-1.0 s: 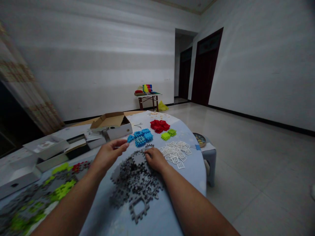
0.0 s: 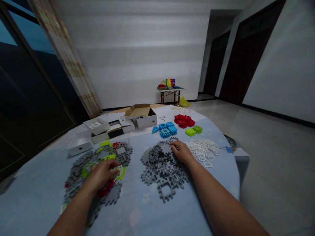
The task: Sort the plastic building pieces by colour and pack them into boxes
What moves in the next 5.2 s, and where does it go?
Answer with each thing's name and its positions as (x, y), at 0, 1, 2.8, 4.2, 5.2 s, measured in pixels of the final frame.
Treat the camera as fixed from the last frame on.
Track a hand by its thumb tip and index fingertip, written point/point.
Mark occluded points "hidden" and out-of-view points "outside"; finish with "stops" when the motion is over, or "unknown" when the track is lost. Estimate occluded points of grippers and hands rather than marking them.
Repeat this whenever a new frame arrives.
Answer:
left hand: (121, 169)/(119, 168) (189, 144)/(183, 142) (127, 154)/(122, 157) (118, 153)/(117, 151) (134, 156)/(132, 154)

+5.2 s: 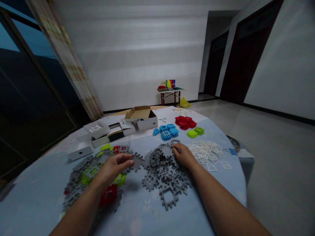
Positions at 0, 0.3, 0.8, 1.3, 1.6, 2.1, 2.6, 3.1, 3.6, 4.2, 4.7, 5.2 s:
red square window tile: (109, 195) (109, 195) (109, 195) (109, 195) (109, 195) (109, 195) (109, 196) (109, 196) (130, 162) (147, 157) (186, 122) (183, 120)
solid grey square tile: (136, 161) (153, 187) stops
grey square window tile: hidden hidden (123, 168) (123, 164) (127, 173) (134, 190) (137, 177) (138, 173) stops
left hand: (135, 161)/(133, 158) (136, 158)/(135, 155) (126, 173)/(126, 169) (126, 155)/(128, 154) (137, 156)/(138, 152) (110, 204)/(116, 183) (140, 186)/(140, 177) (103, 208)/(113, 185) (131, 170)/(130, 157) (148, 169)/(143, 152) (139, 167)/(138, 160) (132, 162)/(132, 157)
right hand: (174, 149)/(170, 148) (174, 149)/(170, 148) (176, 147)/(172, 145) (176, 147)/(172, 145) (176, 147)/(173, 145) (175, 148)/(171, 147) (175, 148)/(171, 147) (174, 149)/(171, 147) (170, 148)/(166, 146) (155, 155)/(154, 157) (188, 123)/(188, 125) (187, 117)/(185, 117)

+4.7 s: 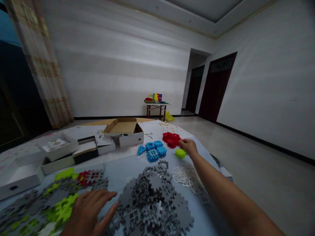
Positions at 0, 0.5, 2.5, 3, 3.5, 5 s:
grey lattice tile: (95, 176) (95, 176) hidden hidden (134, 175) (137, 209)
left hand: (117, 208)/(116, 195) (107, 203)/(107, 192) unknown
right hand: (178, 142)/(177, 144) (176, 135)/(174, 134) (174, 164)/(170, 162) (174, 166)/(170, 164) stops

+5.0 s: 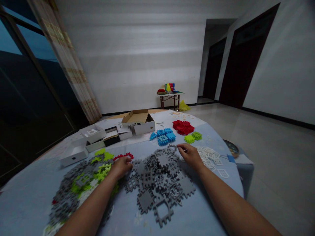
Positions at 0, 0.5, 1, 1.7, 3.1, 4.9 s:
solid grey toothed tile: (129, 167) (169, 163) (169, 163) (169, 163) hidden hidden
red open frame tile: (128, 157) (128, 157) (128, 157) (128, 157) (137, 154) (183, 128)
left hand: (133, 165)/(132, 164) (137, 162)/(137, 163) (118, 183)/(121, 173) (150, 157)/(148, 148) (131, 157)/(131, 157) (118, 151)/(120, 153)
right hand: (179, 148)/(176, 147) (180, 148)/(177, 147) (179, 149)/(176, 148) (180, 149)/(177, 148) (163, 157)/(161, 147) (184, 129)/(184, 127)

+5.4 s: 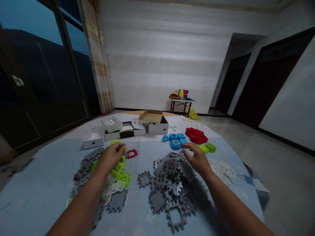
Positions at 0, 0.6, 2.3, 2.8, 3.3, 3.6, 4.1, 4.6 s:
red open frame tile: (131, 154) (132, 153) (198, 131) hidden hidden hidden hidden hidden
lime green toothed tile: hidden hidden hidden (123, 161) (123, 161) (123, 161) (129, 161) (133, 156)
left hand: (126, 147)/(126, 148) (131, 156)/(132, 156) unknown
right hand: (184, 150)/(181, 147) (189, 156)/(185, 153) (198, 131)/(200, 126) (195, 143)/(194, 141) (183, 148)/(181, 146) (188, 151)/(186, 148) (190, 153)/(188, 150) (190, 152)/(186, 150)

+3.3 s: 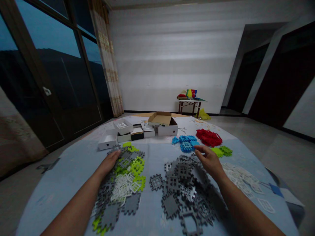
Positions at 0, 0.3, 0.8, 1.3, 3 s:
lime green toothed tile: (138, 165) (138, 165) (142, 163) (146, 158) (217, 147)
left hand: (120, 151)/(122, 152) (114, 148)/(117, 151) (138, 165)/(138, 161) (138, 158)/(135, 156) (145, 145)/(142, 147)
right hand: (195, 151)/(193, 148) (200, 154)/(198, 151) (203, 156)/(200, 153) (203, 155)/(199, 152) (216, 148)/(218, 144)

